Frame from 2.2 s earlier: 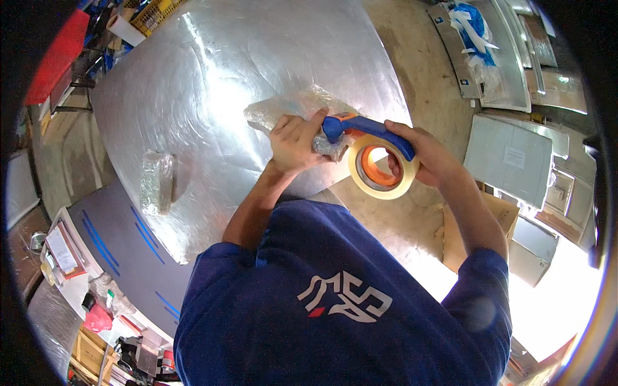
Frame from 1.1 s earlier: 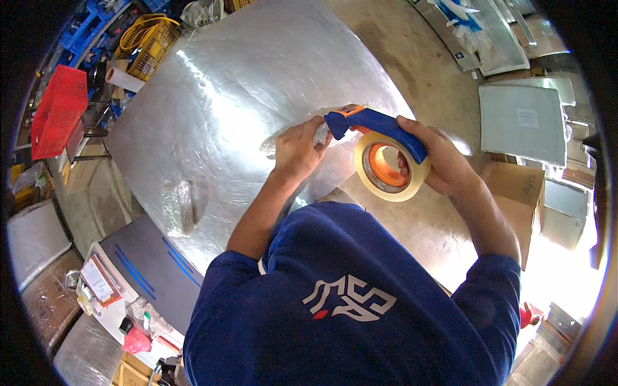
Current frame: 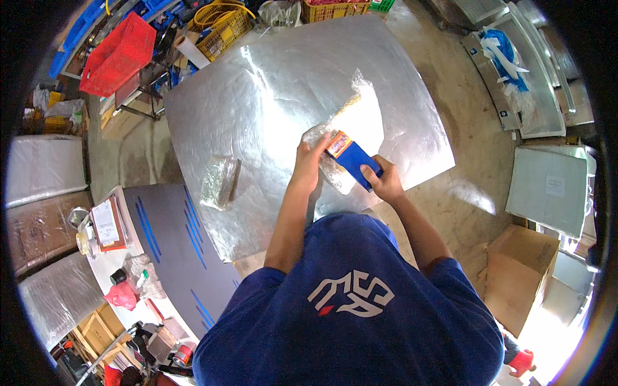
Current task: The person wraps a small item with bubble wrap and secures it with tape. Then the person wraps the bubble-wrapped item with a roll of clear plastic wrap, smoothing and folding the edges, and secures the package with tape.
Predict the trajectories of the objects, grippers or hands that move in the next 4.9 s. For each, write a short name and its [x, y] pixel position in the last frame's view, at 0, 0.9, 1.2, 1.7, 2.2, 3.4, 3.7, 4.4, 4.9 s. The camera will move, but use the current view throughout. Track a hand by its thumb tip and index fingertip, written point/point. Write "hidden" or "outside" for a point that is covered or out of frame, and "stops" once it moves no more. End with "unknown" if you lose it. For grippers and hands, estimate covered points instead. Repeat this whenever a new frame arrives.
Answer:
large bubble-wrapped packet: [350, 130] [348, 136] [333, 141] [324, 154] [331, 141] [350, 191] [342, 185] [323, 190] [330, 191]
blue and orange tape dispenser: [354, 160] [355, 175] [386, 194] [395, 160] [416, 167] stops
left hand: [322, 133]/[325, 130] [329, 143]/[321, 142] [315, 143]/[293, 138] [311, 165]/[259, 169] [321, 161]/[265, 161] [318, 213]/[299, 219] [321, 206]/[291, 195] [357, 191]/[351, 202] [364, 203]/[360, 213]
right hand: [362, 167]/[366, 168] [358, 181]/[373, 177] [384, 190]/[397, 184] [380, 174]/[388, 156] [339, 210]/[329, 188] [382, 165]/[381, 145] [372, 167]/[371, 155] [371, 185]/[369, 181] [372, 198]/[376, 190]

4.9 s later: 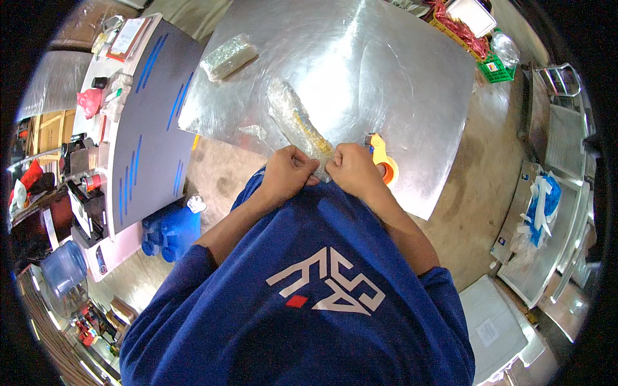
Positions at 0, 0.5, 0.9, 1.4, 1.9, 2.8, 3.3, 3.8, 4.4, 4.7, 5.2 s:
large bubble-wrapped packet: [298, 125] [301, 122] [297, 123] [297, 120] [308, 109] [313, 139] [289, 140] [282, 136] [280, 143] [280, 145] [289, 145]
left hand: [317, 160]/[307, 166] [323, 155]/[314, 162] [319, 157]/[311, 169] [316, 148]/[318, 159] [335, 146]/[344, 121] [324, 137]/[325, 127] [328, 145]/[331, 139] [320, 154]/[331, 143] [326, 167]/[335, 153] [326, 170]/[331, 158] [327, 166]/[330, 157]
right hand: [328, 164]/[338, 162] [330, 159]/[336, 153] [323, 162]/[336, 153] [326, 157]/[337, 149] [337, 159]/[339, 150] [332, 147]/[332, 136] [332, 151]/[343, 138] [333, 151]/[337, 141] [336, 158]/[347, 149] [341, 167]/[349, 157] [362, 167]/[378, 168]

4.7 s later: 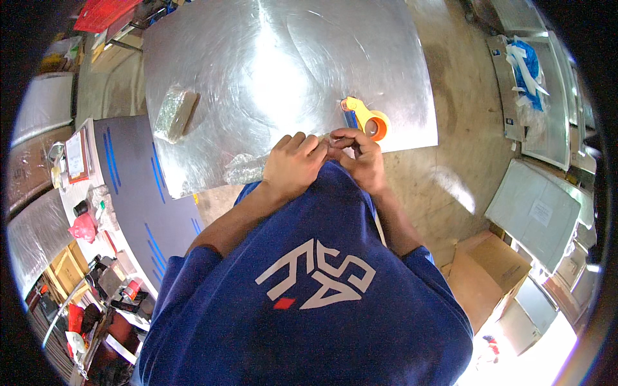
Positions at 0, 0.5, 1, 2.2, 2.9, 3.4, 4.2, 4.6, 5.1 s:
large bubble-wrapped packet: [270, 162] [278, 157] [290, 168] [287, 167] [287, 138] [263, 134] [242, 111] [281, 161] [283, 291]
blue and orange tape dispenser: [366, 120] [365, 118] [386, 126] [376, 155] [333, 154] [310, 138] [350, 96] [361, 93] [361, 93]
left hand: [324, 159]/[323, 146] [323, 155]/[321, 146] [340, 184]/[341, 176] [338, 160]/[337, 158] [300, 104]/[301, 92] [294, 95]/[273, 87] [211, 94]/[201, 100] [257, 169]/[239, 175] [291, 292]/[267, 296]
right hand: [336, 147]/[338, 134] [352, 132]/[367, 124] [384, 96]/[385, 100] [349, 131]/[360, 134] [332, 165]/[342, 140] [306, 153]/[317, 131] [347, 114]/[344, 90] [285, 127]/[274, 109] [286, 297]/[258, 282]

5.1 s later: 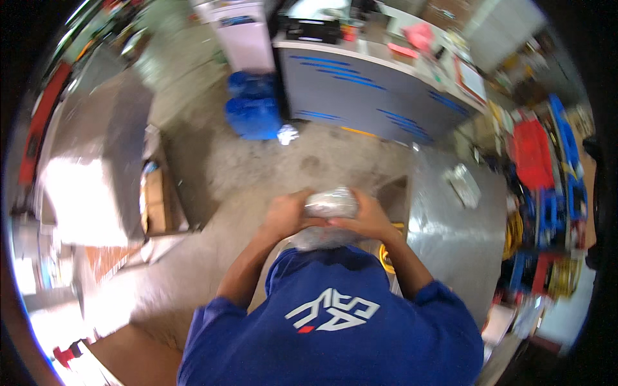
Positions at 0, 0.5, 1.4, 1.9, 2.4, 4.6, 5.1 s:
large bubble-wrapped packet: [328, 217] [340, 170] [448, 117] [478, 126] [505, 151] [500, 307] [459, 326]
roll of clear plastic wrap: [502, 198] [502, 198] [502, 198] [502, 198] [502, 198] [474, 253] [459, 251]
left hand: [327, 226]/[316, 192] [318, 176]/[308, 153] [434, 113]/[431, 102] [466, 123]/[463, 120] [494, 147]/[494, 141] [504, 306]/[496, 309] [464, 322]/[462, 323]
right hand: [334, 223]/[343, 192] [382, 188]/[375, 186] [396, 231]/[395, 227] [384, 265]/[372, 255] [418, 290]/[407, 293] [474, 199]/[472, 206] [469, 188]/[462, 186]

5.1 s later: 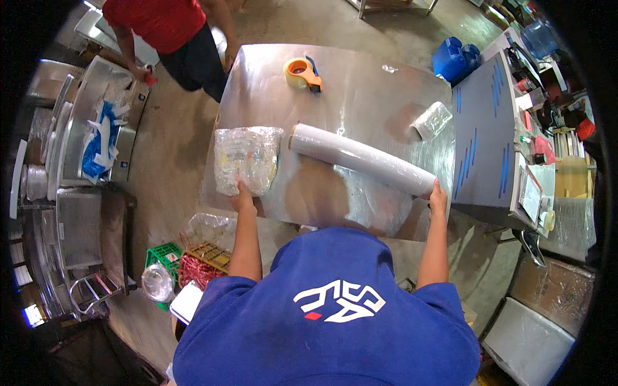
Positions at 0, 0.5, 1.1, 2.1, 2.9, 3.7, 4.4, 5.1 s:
roll of clear plastic wrap: [363, 158] [359, 171] [348, 176] [340, 179] [338, 152] [348, 156] [347, 154] [360, 153]
left hand: [242, 179]/[235, 193] [311, 157]/[304, 167] [292, 171]/[295, 176] [325, 182]/[323, 186] [324, 166]/[323, 171] [320, 165]/[322, 169] [337, 175]/[338, 178] [337, 181]/[339, 185]
right hand: [436, 179]/[430, 184] [426, 180]/[437, 177] [374, 189]/[381, 178] [354, 200]/[365, 190] [340, 175]/[362, 173] [363, 158]/[367, 167] [361, 165]/[372, 166] [367, 178]/[383, 161]

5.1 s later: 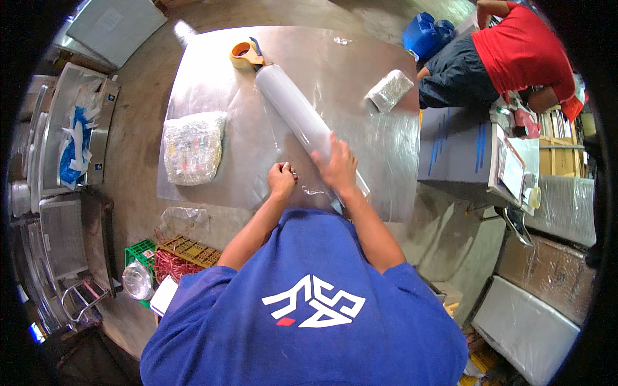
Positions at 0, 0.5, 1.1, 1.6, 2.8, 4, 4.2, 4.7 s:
roll of clear plastic wrap: [309, 128] [312, 128] [321, 132] [322, 127] [313, 120] [310, 131] [316, 129] [317, 129]
left hand: [288, 161]/[291, 165] [284, 183]/[286, 188] [265, 122]/[288, 125] [260, 119]/[267, 125] [222, 161]/[232, 168] [223, 151]/[232, 159] [227, 166]/[234, 173] [233, 176]/[238, 180]
right hand: [316, 154]/[335, 134] [320, 153]/[331, 130] [333, 154]/[348, 131] [324, 147]/[351, 132] [304, 124]/[314, 103] [293, 176]/[286, 177] [308, 204]/[302, 211] [300, 230]/[294, 233]

